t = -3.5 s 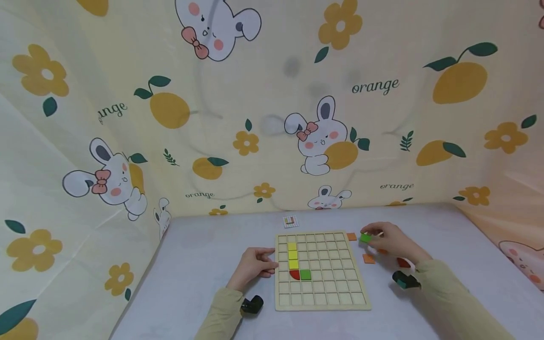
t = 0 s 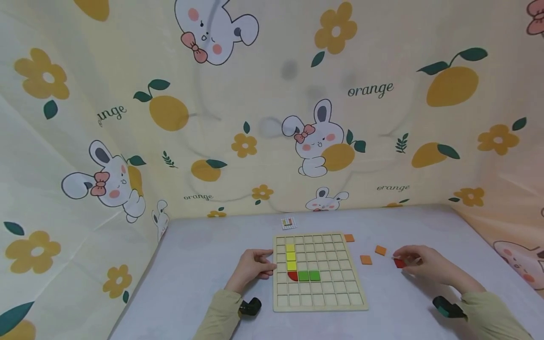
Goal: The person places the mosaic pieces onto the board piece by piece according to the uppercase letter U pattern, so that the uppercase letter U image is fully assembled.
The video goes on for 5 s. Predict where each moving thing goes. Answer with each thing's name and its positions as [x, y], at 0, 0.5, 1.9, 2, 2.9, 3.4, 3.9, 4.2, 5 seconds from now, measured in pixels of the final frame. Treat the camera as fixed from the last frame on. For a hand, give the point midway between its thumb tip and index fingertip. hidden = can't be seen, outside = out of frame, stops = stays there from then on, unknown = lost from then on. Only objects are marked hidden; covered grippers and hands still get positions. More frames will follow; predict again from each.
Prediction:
red quarter-circle tile: [400, 263] [398, 264] [396, 267] [396, 267] [346, 265] [328, 270] [325, 274] stops
right hand: [401, 264] [400, 264] [399, 265] [399, 265] [351, 261] [333, 268] stops

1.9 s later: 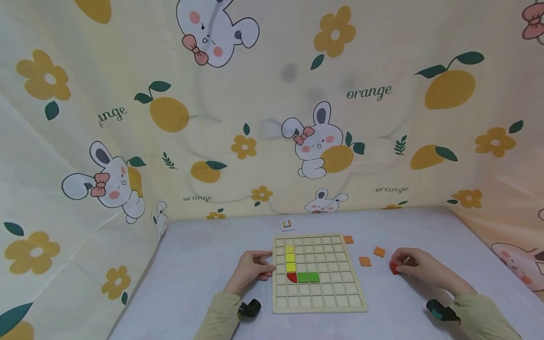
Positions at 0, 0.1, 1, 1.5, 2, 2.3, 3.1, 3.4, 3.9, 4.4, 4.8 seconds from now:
red quarter-circle tile: [394, 268] [395, 268] [345, 266] [327, 272] [324, 275] stops
right hand: [397, 267] [398, 267] [350, 263] [332, 270] [328, 271] [327, 271] [330, 273] [330, 271] [359, 257] [372, 263] [371, 262]

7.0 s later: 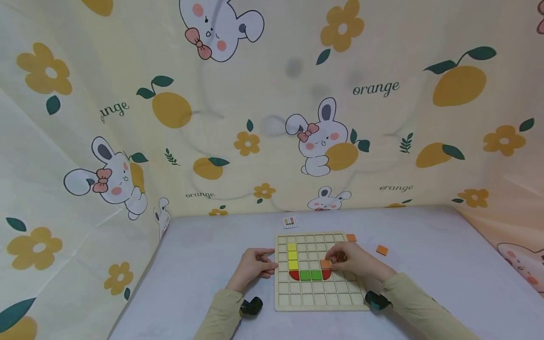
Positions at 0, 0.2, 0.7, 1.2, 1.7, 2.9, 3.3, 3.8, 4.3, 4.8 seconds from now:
orange square tile: [382, 250] [382, 250] [383, 250] [383, 249] [381, 250] [337, 250] [327, 255] stops
right hand: [333, 263] [333, 262] [361, 246] [387, 248] [385, 251] [342, 250] [332, 253] [328, 254] [328, 252] [345, 237]

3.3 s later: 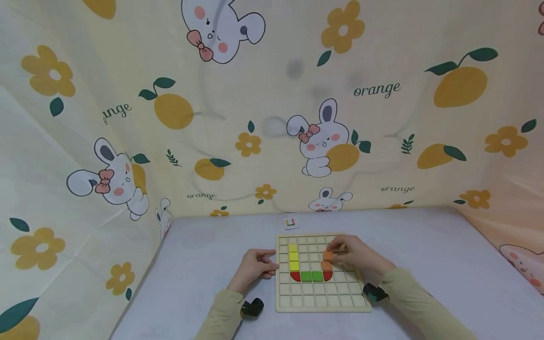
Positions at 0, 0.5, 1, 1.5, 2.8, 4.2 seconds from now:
right hand: [333, 254] [329, 255] [329, 253] [346, 238] [360, 239] unknown

